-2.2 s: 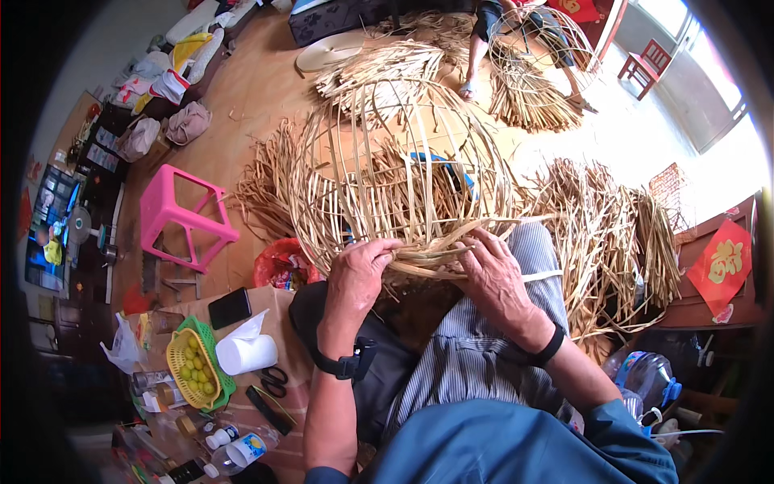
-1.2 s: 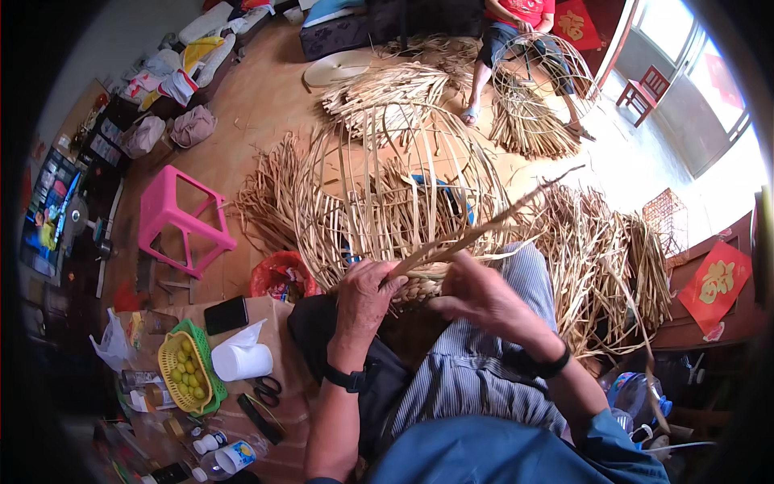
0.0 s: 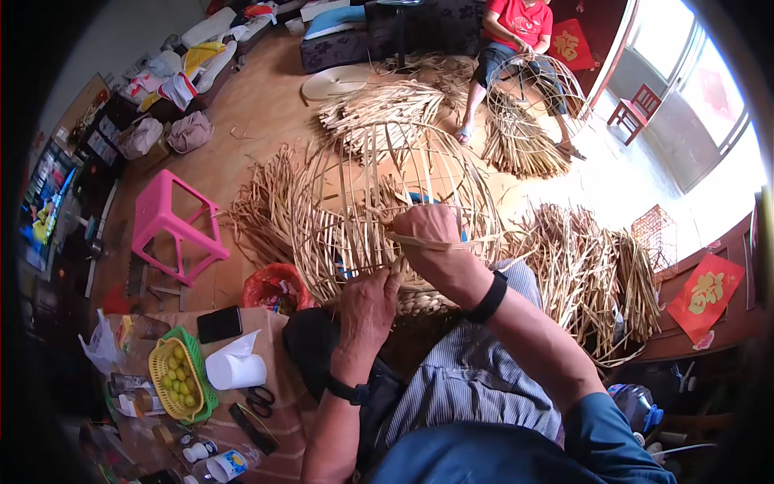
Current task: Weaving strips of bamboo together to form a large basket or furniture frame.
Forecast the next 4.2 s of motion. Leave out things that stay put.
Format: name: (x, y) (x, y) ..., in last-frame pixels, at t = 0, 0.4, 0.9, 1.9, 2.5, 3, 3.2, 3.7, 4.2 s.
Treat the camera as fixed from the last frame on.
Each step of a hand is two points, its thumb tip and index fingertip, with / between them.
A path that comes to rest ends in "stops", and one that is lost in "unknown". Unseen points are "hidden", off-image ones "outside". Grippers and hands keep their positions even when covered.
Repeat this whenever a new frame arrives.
round bamboo basket frame: (397, 215) (396, 215) (405, 215) (412, 215) (413, 217) (407, 216) (403, 217) (420, 217) (417, 222)
tan weaving strip: (417, 242) (382, 225) (352, 316) (427, 307) (428, 306) (437, 310) (436, 312) (403, 314) (376, 311)
left hand: (398, 274)/(387, 281) (396, 275)/(384, 280) (398, 276)/(389, 277) (372, 291)/(383, 277) (396, 290)/(404, 270) (401, 284)/(399, 272) (402, 284)/(399, 273) (376, 289)/(381, 275) (355, 284)/(358, 271)
right hand: (403, 231)/(410, 235) (414, 236)/(418, 217) (436, 294)/(440, 291) (493, 306)/(485, 333) (507, 337)/(485, 345) (432, 276)/(438, 268) (430, 287)/(440, 282) (500, 300)/(500, 296) (565, 354)/(563, 357)

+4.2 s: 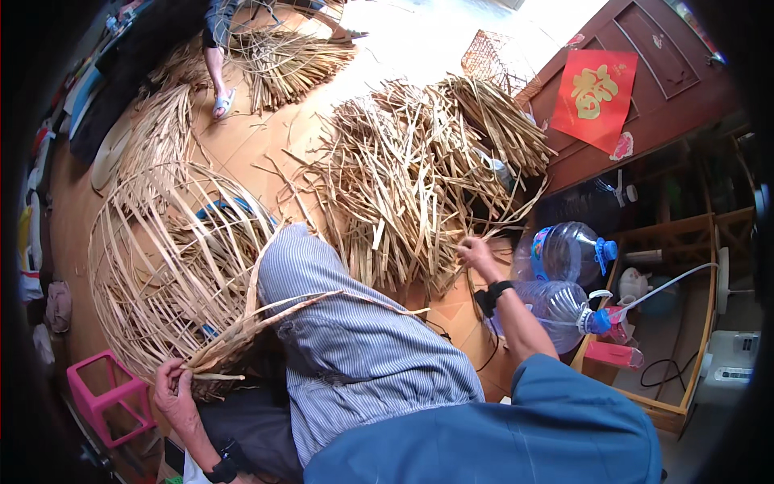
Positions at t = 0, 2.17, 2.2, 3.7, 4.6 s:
tan weaving strip: (218, 378) (215, 375) (215, 375) (194, 386) (193, 402)
bunch of long dried strips: hidden hidden hidden (509, 227) (493, 228)
left hand: (186, 372)/(176, 363) (186, 369)/(176, 362) (186, 370)/(177, 362) (172, 376)/(164, 366) (166, 384)/(158, 376)
right hand: (454, 245)/(455, 248) (395, 280)/(384, 283) (397, 283)/(387, 288) (488, 275)/(486, 277) (466, 262)/(466, 265)

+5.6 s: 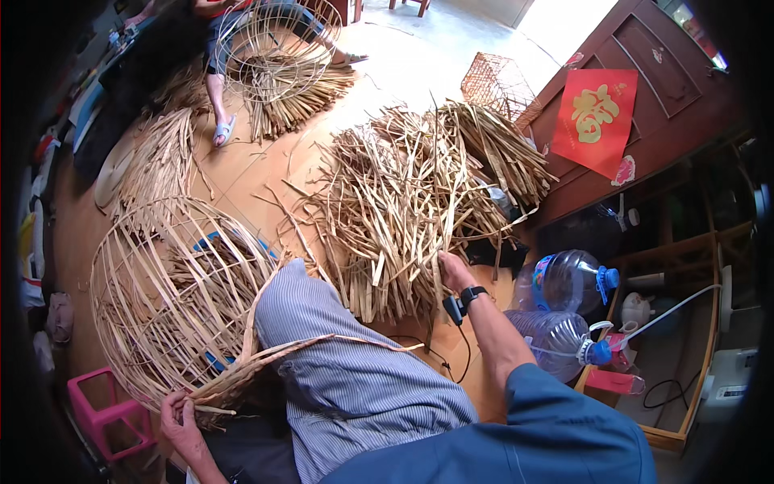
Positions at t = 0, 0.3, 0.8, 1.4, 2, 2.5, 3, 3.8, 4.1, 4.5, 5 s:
bunch of long dried strips: (446, 212) (448, 218) (471, 216) (424, 270) (462, 241) (544, 141) (425, 244) (344, 297) (377, 325) (359, 374) (174, 362)
left hand: (187, 402)/(181, 397) (186, 401)/(181, 396) (186, 401)/(181, 394) (184, 402)/(178, 395) (186, 402)/(181, 395) (189, 401)/(183, 394) (189, 402)/(184, 394) (344, 388)/(344, 371) (329, 421)/(329, 412) (239, 477)/(244, 470) (98, 452)/(101, 429)
right hand: (439, 248)/(429, 252) (436, 264)/(433, 264) (472, 257)/(462, 264) (413, 312)/(414, 314) (461, 287)/(456, 296) (570, 198)/(535, 174) (420, 272)/(425, 285) (326, 364)/(308, 376) (346, 346)/(336, 347) (482, 233)/(478, 253) (436, 210)/(426, 222)

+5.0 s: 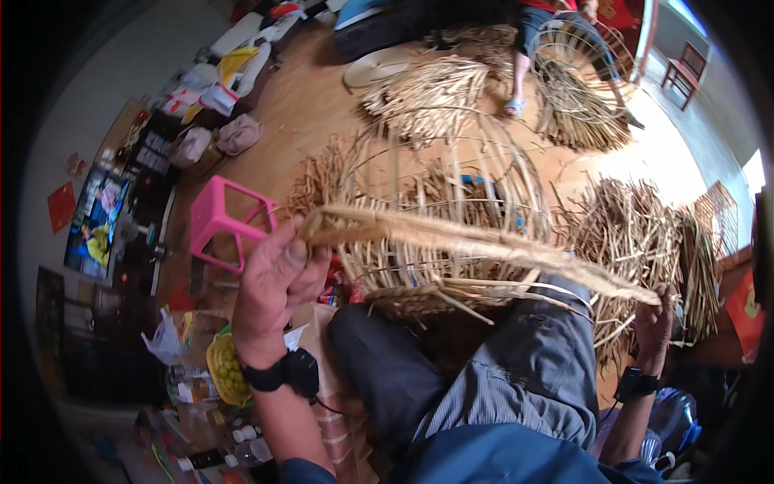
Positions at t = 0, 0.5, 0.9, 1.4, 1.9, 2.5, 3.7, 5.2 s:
bunch of long dried strips: (474, 243) (273, 135) hidden hidden hidden hidden hidden hidden
thin dried strip: hidden hidden hidden hidden hidden (630, 320) (506, 277) (510, 281)
left hand: (297, 239)/(326, 226) (275, 203)/(272, 207) (345, 252)/(349, 250) (344, 254)/(347, 256) (290, 238)/(288, 228) (374, 352)/(369, 331) (432, 286)/(439, 270) (442, 285)/(439, 275)
right hand: (669, 286)/(662, 289) (630, 144)/(572, 103) (648, 261)/(639, 263) (636, 275)/(631, 279) (615, 355)/(613, 355) (601, 346)/(604, 337) (473, 307)/(473, 293) (436, 275)/(444, 265)

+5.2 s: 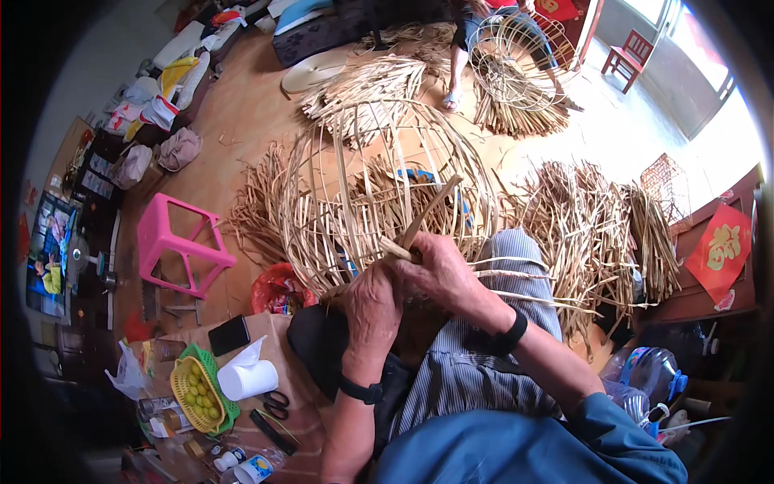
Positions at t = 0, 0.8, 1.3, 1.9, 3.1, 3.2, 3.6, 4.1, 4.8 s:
thin dried strip: (466, 263) (471, 245) (505, 282) (501, 286) (494, 270) (496, 273) (474, 267) (483, 246) hidden
left hand: (397, 275)/(392, 266) (421, 286)/(402, 276) (400, 287)/(398, 271) (406, 269)/(397, 273) (405, 267)/(397, 271) (405, 269)/(397, 272) (410, 269)/(399, 266) (418, 263)/(401, 275) (412, 259)/(399, 271)
right hand: (391, 265)/(397, 254) (389, 260)/(393, 249) (425, 272)/(425, 251) (424, 274)/(432, 260) (421, 280)/(430, 261) (426, 278)/(437, 267) (458, 269)/(469, 260) (485, 250)/(483, 230) (457, 224)/(457, 228)

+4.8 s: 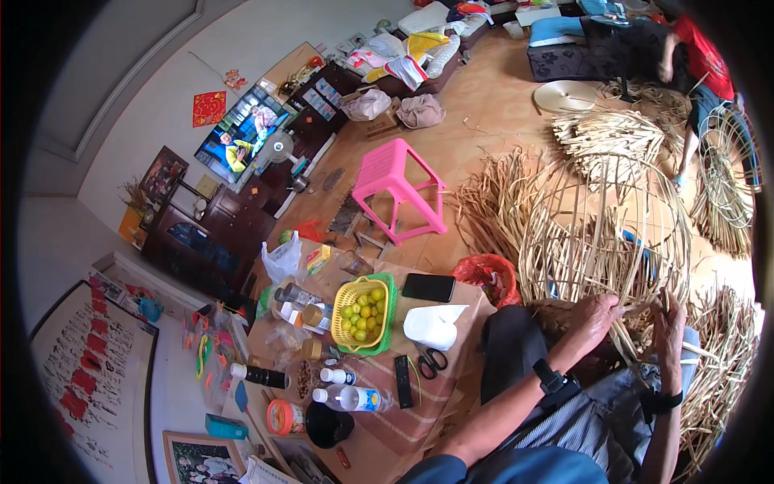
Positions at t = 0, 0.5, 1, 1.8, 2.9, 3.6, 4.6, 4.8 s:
round bamboo basket frame: (607, 240) (601, 247) (608, 255) (613, 252) (618, 252) (615, 254) (621, 256) (623, 257)
left hand: (621, 309)/(607, 313) (600, 314)/(589, 319) (581, 316)/(580, 315) (576, 324)/(586, 311) (581, 316)/(583, 308) (582, 317)/(582, 305) (580, 324)/(585, 316) (580, 323)/(581, 317)
right hand: (657, 300)/(656, 304) (651, 304)/(653, 301) (681, 364)/(678, 379) (587, 327)/(596, 326) (602, 324)/(616, 324) (595, 328)/(605, 322) (597, 334)/(607, 328) (600, 337)/(608, 332)

